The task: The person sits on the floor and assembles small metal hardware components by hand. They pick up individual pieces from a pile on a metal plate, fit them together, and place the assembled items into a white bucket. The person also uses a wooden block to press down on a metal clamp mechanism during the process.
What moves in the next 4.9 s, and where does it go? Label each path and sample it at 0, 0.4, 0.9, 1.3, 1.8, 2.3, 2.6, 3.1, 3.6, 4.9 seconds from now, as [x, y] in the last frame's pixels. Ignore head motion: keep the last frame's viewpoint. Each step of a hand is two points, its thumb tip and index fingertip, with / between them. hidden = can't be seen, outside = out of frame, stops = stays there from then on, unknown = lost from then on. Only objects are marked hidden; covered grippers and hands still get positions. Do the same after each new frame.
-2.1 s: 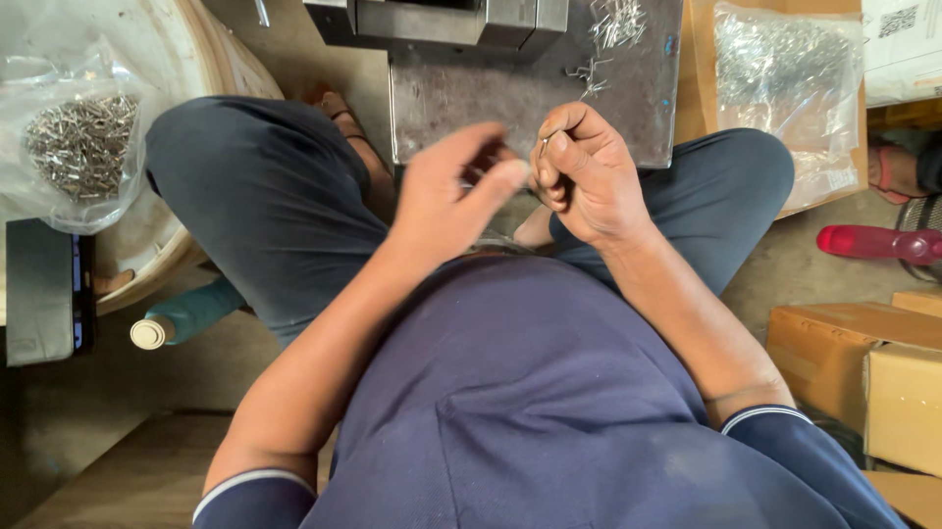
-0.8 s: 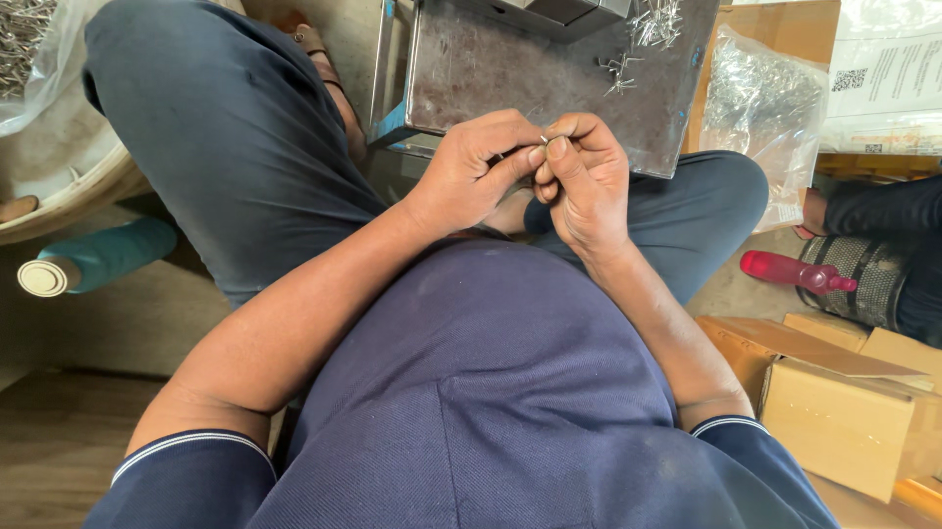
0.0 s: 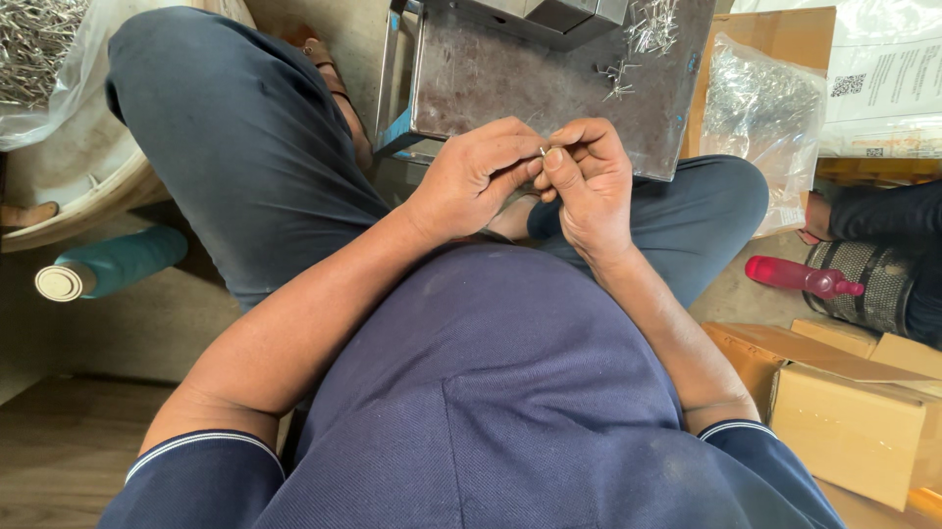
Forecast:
small bent metal pin: [542, 150] [546, 150] [540, 155] [539, 155] [622, 35] hidden hidden hidden hidden hidden
left hand: [543, 168]/[554, 152] [542, 168]/[550, 154] [534, 167]/[543, 157] [528, 178]/[540, 160] [515, 149]/[514, 146] unknown
right hand: [555, 155]/[564, 139] [552, 158]/[561, 137] [545, 162]/[552, 147] [547, 161]/[552, 149] [532, 133]/[534, 118] [528, 178]/[532, 150] [523, 175]/[519, 154] [526, 155]/[521, 134] [550, 138]/[554, 126] [559, 176]/[565, 160]

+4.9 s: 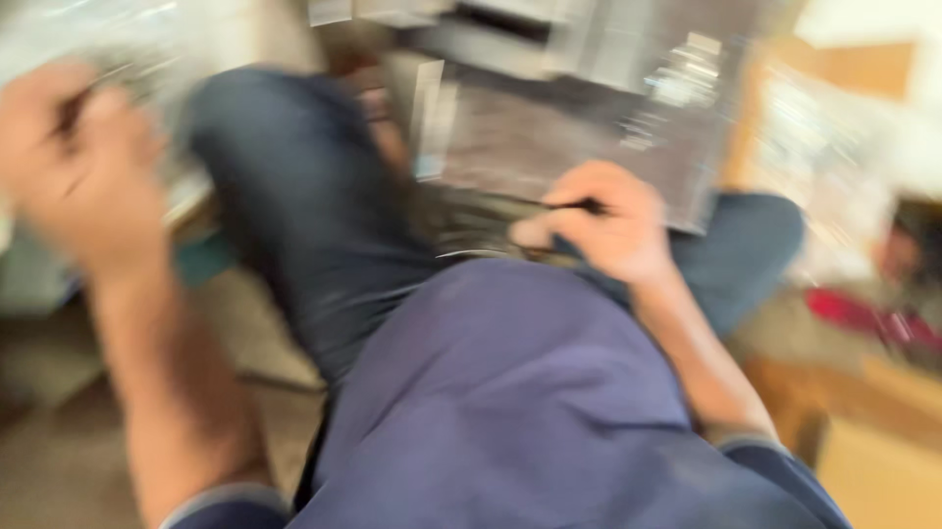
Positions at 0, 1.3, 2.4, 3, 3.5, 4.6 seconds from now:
left hand: [133, 94]/[129, 82] [584, 188]/[578, 166] [598, 183]/[608, 146] [597, 185]/[604, 153] [597, 185]/[600, 145] [589, 168]/[599, 162]
right hand: [560, 217]/[565, 203] [622, 170]/[647, 147] [639, 156]/[644, 163] [620, 161]/[632, 162] [611, 164]/[617, 158] [627, 161]/[629, 160]

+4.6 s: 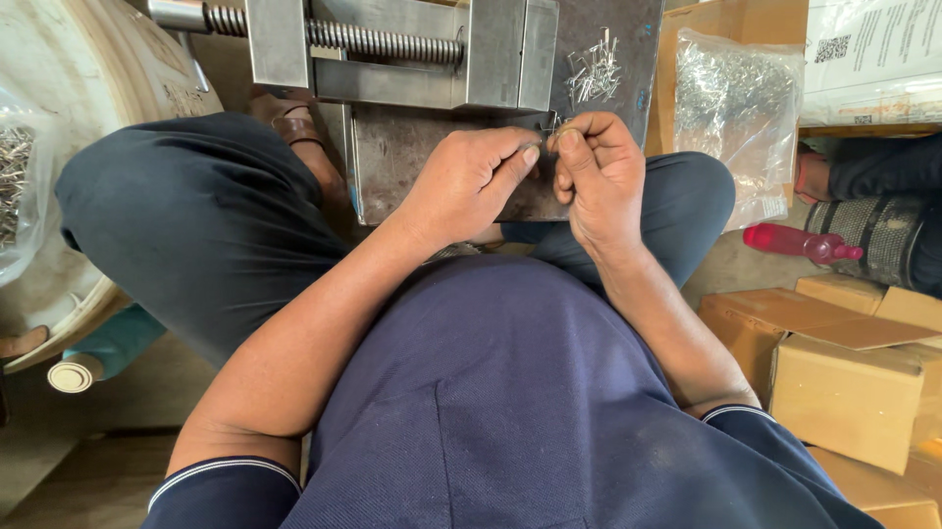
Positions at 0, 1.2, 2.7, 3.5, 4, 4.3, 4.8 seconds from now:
small bent metal pin: [551, 135] [551, 145] [575, 59] hidden hidden hidden hidden
small bent metal pin: hidden hidden hidden hidden [544, 161] [539, 163] [543, 26]
left hand: [534, 155]/[543, 145] [525, 196]/[539, 151] [529, 165]/[525, 148] [527, 158]/[523, 149] [540, 175]/[540, 158] [537, 175]/[525, 181] [534, 166]/[533, 155]
right hand: [570, 137]/[571, 136] [559, 144]/[564, 138] [582, 71]/[586, 48] [572, 164]/[570, 157] [562, 163]/[558, 163] [549, 164]/[554, 156] [558, 20]/[564, 14]

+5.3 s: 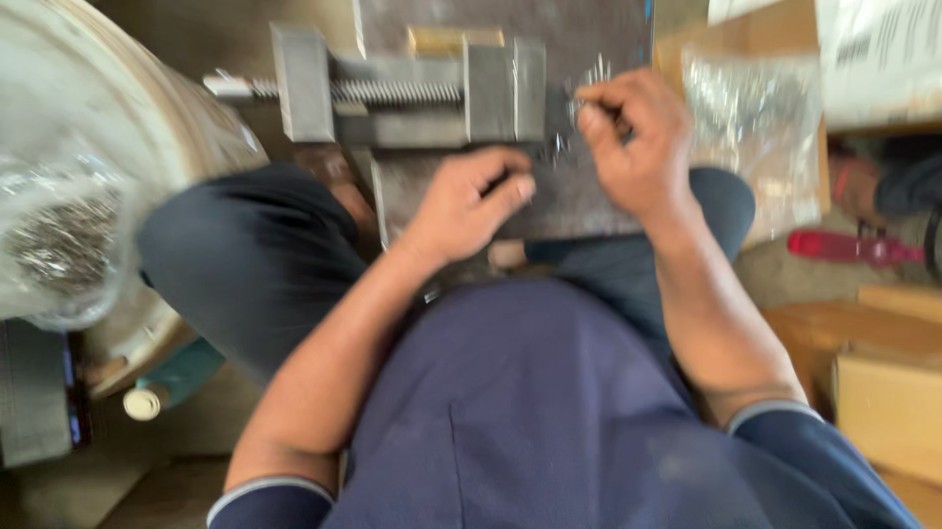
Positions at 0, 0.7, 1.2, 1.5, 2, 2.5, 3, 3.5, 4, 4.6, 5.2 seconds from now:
small bent metal pin: hidden [583, 157] [539, 179] [538, 181] [530, 65] [518, 64] stops
small bent metal pin: hidden hidden hidden hidden hidden hidden hidden hidden hidden [539, 172] [549, 150]
left hand: [530, 184]/[528, 175] [524, 182]/[525, 169] [534, 189]/[540, 173] [529, 185]/[527, 196] [531, 185]/[530, 178] [533, 183]/[531, 175] [526, 178]/[528, 168] [526, 177]/[527, 167] [530, 181]/[528, 173] [541, 195]/[540, 182] [537, 192]/[536, 179]
right hand: [585, 107]/[586, 99] [581, 164]/[588, 156] [557, 173]/[558, 177] [542, 187]/[542, 172] [543, 65]/[548, 59] [550, 76]/[547, 63] [577, 164]/[577, 154] [552, 178]/[552, 172] [543, 156]/[549, 151] [547, 168]/[551, 159] [561, 156]/[565, 146]

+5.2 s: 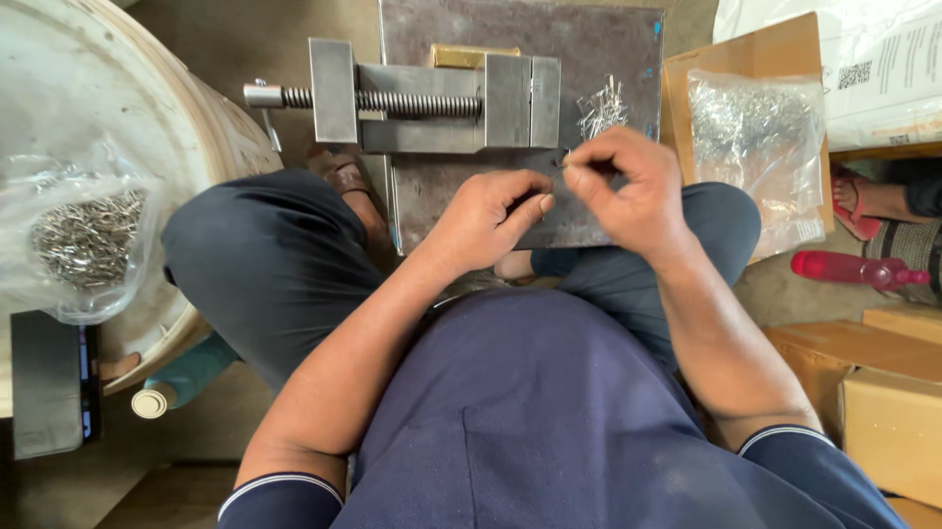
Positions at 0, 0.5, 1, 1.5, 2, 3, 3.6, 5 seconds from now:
small bent metal pin: [559, 165] [541, 87] [532, 84] hidden hidden hidden hidden hidden
small bent metal pin: hidden hidden hidden hidden hidden [547, 187] [537, 72] hidden
right hand: [571, 170]/[575, 160] [551, 86]/[555, 79] [569, 102]/[571, 89] [589, 157]/[591, 145] [580, 147]/[584, 142] [559, 187]/[565, 182] [546, 69]/[554, 65] [560, 177]/[560, 169]

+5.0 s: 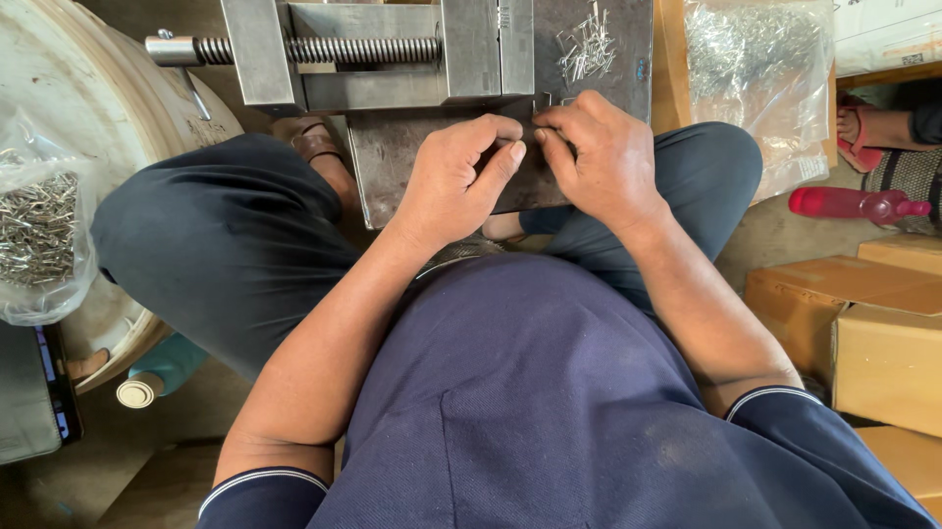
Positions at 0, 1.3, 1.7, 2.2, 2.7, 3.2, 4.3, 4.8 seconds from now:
small bent metal pin: [534, 129] [506, 1] [500, 16] hidden hidden hidden hidden hidden
small bent metal pin: hidden hidden hidden hidden hidden [550, 109] [501, 144] [485, 152]
left hand: [519, 151]/[517, 136] [525, 166]/[519, 142] [525, 168]/[521, 143] [520, 161]/[518, 136] [520, 159]/[517, 135] [523, 161]/[518, 137] [515, 165]/[514, 143] [487, 159]/[483, 144]
right hand: [542, 130]/[542, 121] outside [517, 15]/[518, 2] [574, 86]/[573, 76] [556, 93]/[551, 81] [559, 98]/[563, 90] [514, 142]/[519, 139] [504, 155]/[503, 148]

